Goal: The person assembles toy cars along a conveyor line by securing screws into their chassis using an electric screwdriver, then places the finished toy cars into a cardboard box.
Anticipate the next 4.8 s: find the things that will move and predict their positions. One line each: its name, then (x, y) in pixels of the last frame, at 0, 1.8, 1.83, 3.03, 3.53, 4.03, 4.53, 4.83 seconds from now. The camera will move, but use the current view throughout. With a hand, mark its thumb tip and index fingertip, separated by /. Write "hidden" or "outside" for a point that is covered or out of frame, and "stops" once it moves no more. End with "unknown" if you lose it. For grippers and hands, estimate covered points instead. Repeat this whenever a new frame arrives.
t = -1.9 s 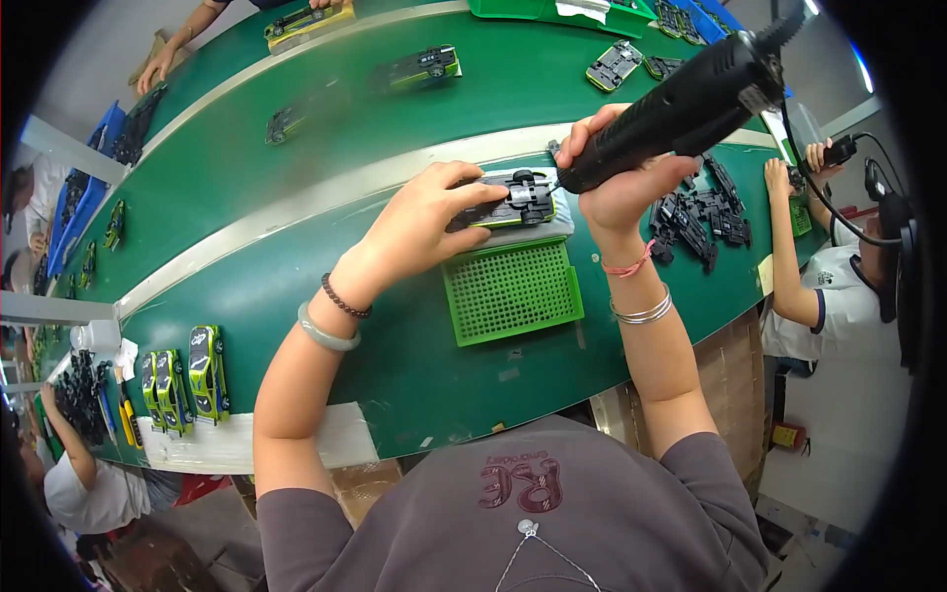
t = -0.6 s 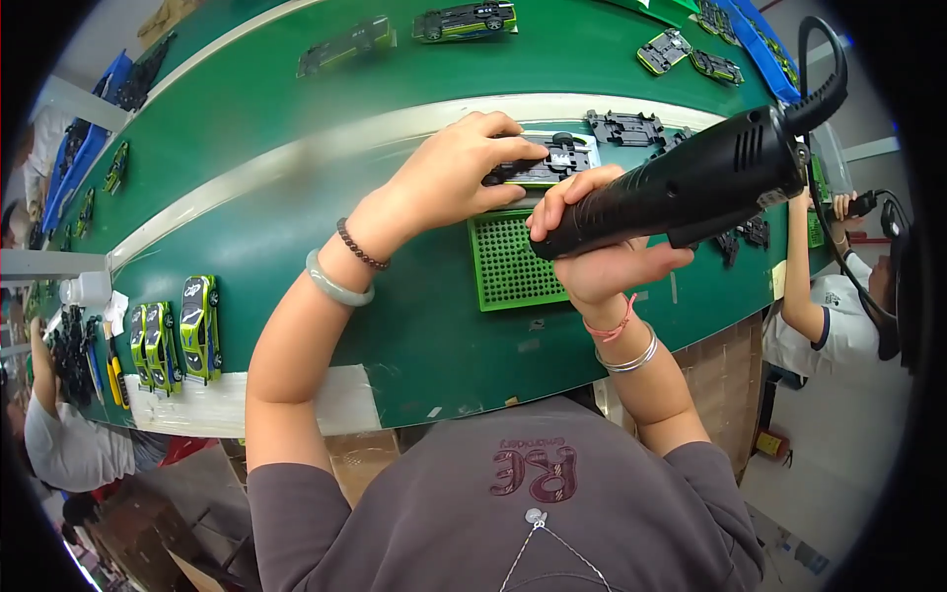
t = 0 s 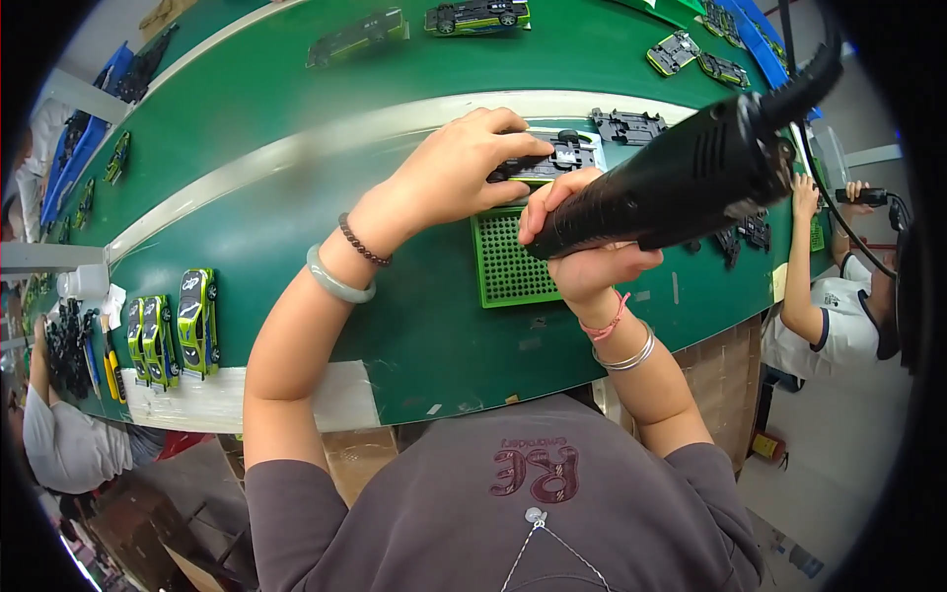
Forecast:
black electric screwdriver: (666, 185) (774, 133) (775, 149) (733, 193) (726, 169) (731, 171) (731, 190) (726, 198)
lime green toy car: (539, 157) (416, 96) (389, 85) (404, 70) (167, 432) (286, 428) hidden hidden
lime green toy car: (357, 38) (357, 38) (357, 38) (357, 38) (357, 38) (357, 38) (357, 38) (432, 19)
left hand: (518, 186)/(543, 148) (389, 95)/(396, 35) (373, 85)/(377, 29) (392, 90)/(405, 57) (188, 448)/(169, 448) (278, 429)/(282, 435) (164, 252)/(155, 249) (422, 46)/(421, 18)
right hand: (677, 265)/(548, 192) (808, 212)/(689, 101) (799, 224)/(693, 124) (745, 238)/(680, 183) (750, 196)/(683, 153) (751, 201)/(683, 155) (742, 238)/(682, 184) (740, 252)/(673, 195)

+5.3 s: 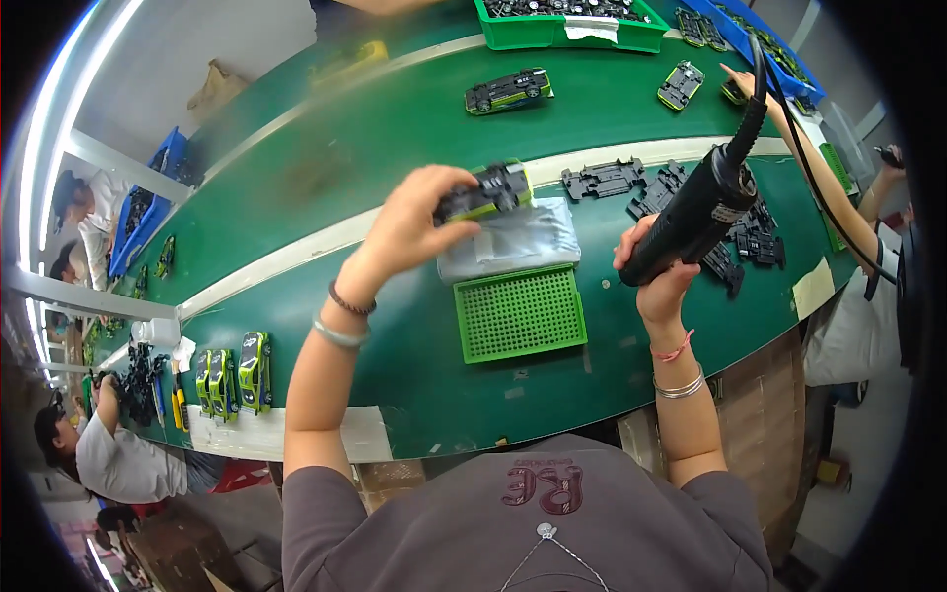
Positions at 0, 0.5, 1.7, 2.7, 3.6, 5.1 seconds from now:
black electric screwdriver: (691, 219) (715, 271) (707, 200) (598, 121) (615, 259) (449, 131)
lime green toy car: (481, 194) (504, 231) (507, 231) (508, 235) (511, 231) (503, 234)
left hand: (471, 224)/(469, 181) (494, 260)/(503, 222) (487, 259)/(505, 224) (489, 261)/(504, 229) (489, 257)/(504, 224) (457, 268)/(462, 212)
right hand: (700, 274)/(637, 235) (751, 338)/(636, 253) (764, 293)/(618, 185) (624, 153)/(547, 171) (655, 329)/(537, 280) (468, 178)/(421, 182)

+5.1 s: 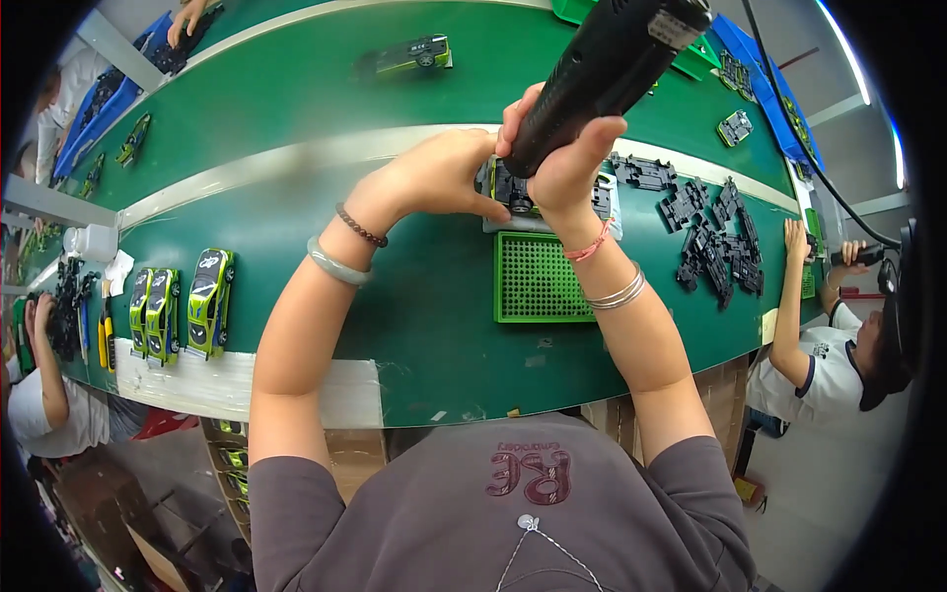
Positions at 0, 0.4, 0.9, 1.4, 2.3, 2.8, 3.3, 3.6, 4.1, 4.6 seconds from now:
black electric screwdriver: (599, 74) (556, 64) (761, 229) (728, 252) (727, 254) (734, 232) (737, 245) (729, 252) stops
lime green toy car: (545, 192) (547, 193) (388, 104) (425, 98) (275, 123) (158, 443) (290, 456) (293, 480) hidden hidden
lime green toy car: (407, 58) (407, 58) (407, 58) (407, 58) (407, 58) (407, 58) (407, 58) (407, 58) (460, 56) (591, 189)
left hand: (497, 214)/(517, 158) (497, 217)/(509, 160) (363, 110)/(369, 51) (458, 81)/(450, 51) (261, 141)/(276, 111) (176, 442)/(150, 433) (263, 447)/(266, 459) (165, 317)/(161, 312) (439, 77)/(446, 49) (542, 207)/(551, 172)
right hand: (627, 129)/(516, 110) (582, 101)/(502, 124) (773, 290)/(694, 205) (738, 296)/(681, 241) (734, 298)/(684, 239) (752, 273)/(690, 216) (748, 282)/(691, 224) (736, 296)/(682, 236) (738, 300)/(677, 245) (740, 299)/(678, 246)

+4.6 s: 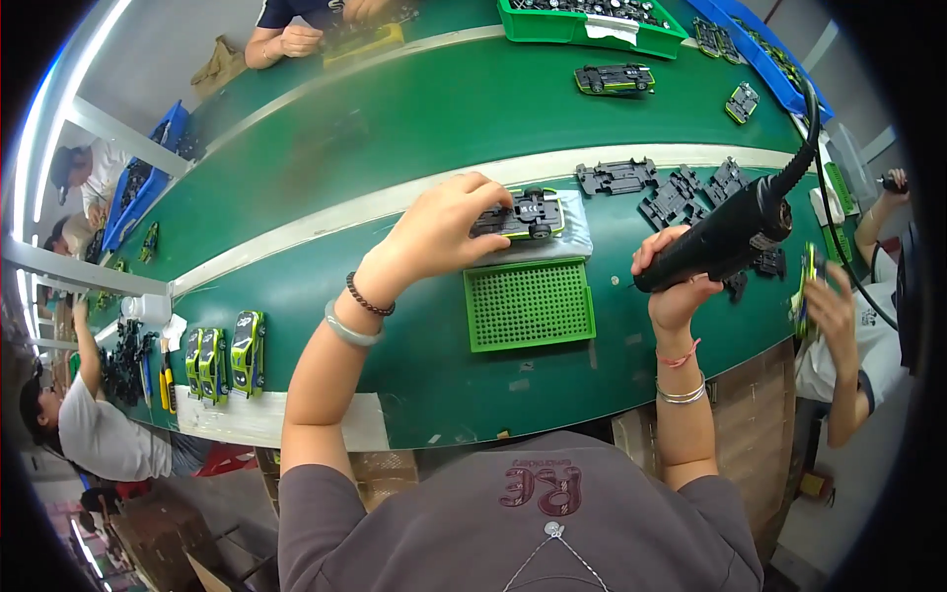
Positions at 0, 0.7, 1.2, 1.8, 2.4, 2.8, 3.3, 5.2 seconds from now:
black electric screwdriver: (713, 241) (656, 253) (624, 246) (715, 195) (661, 128) (716, 186) (721, 215) (653, 202)
left hand: (502, 239)/(503, 204) (506, 251)/(515, 210) (504, 251)/(516, 210) (499, 247)/(517, 210) (497, 249)/(517, 212) (532, 249)/(531, 217) (538, 251)/(534, 241) (495, 245)/(512, 208)
right hand: (726, 290)/(656, 245) (693, 336)/(561, 262) (639, 320)/(530, 264) (758, 280)/(617, 182) (690, 188)/(591, 146) (763, 283)/(618, 157) (761, 327)/(604, 189) (704, 274)/(560, 217)

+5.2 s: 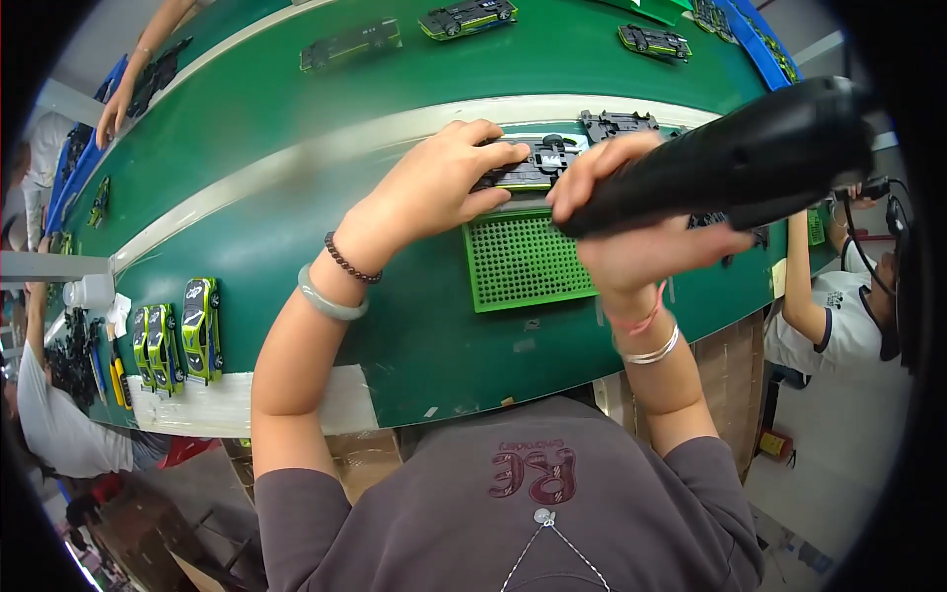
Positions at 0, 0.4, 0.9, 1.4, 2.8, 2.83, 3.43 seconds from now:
black electric screwdriver: (715, 166) (662, 187) (663, 218) (709, 171) (732, 81) (754, 109) (721, 203)
lime green toy car: (522, 164) (527, 164) (529, 165) (512, 162) (484, 144) (457, 134) (376, 81)
left hand: (499, 190)/(522, 150) (502, 193)/(528, 149) (504, 193)/(530, 149) (457, 199)/(465, 120) (435, 167)/(438, 104) (411, 155)/(415, 92) (399, 79)/(397, 48)
right hand: (753, 245)/(608, 165) (699, 269)/(564, 204) (676, 315)/(548, 217) (754, 277)/(597, 167) (773, 177)/(603, 59) (780, 201)/(630, 77) (733, 256)/(663, 191)

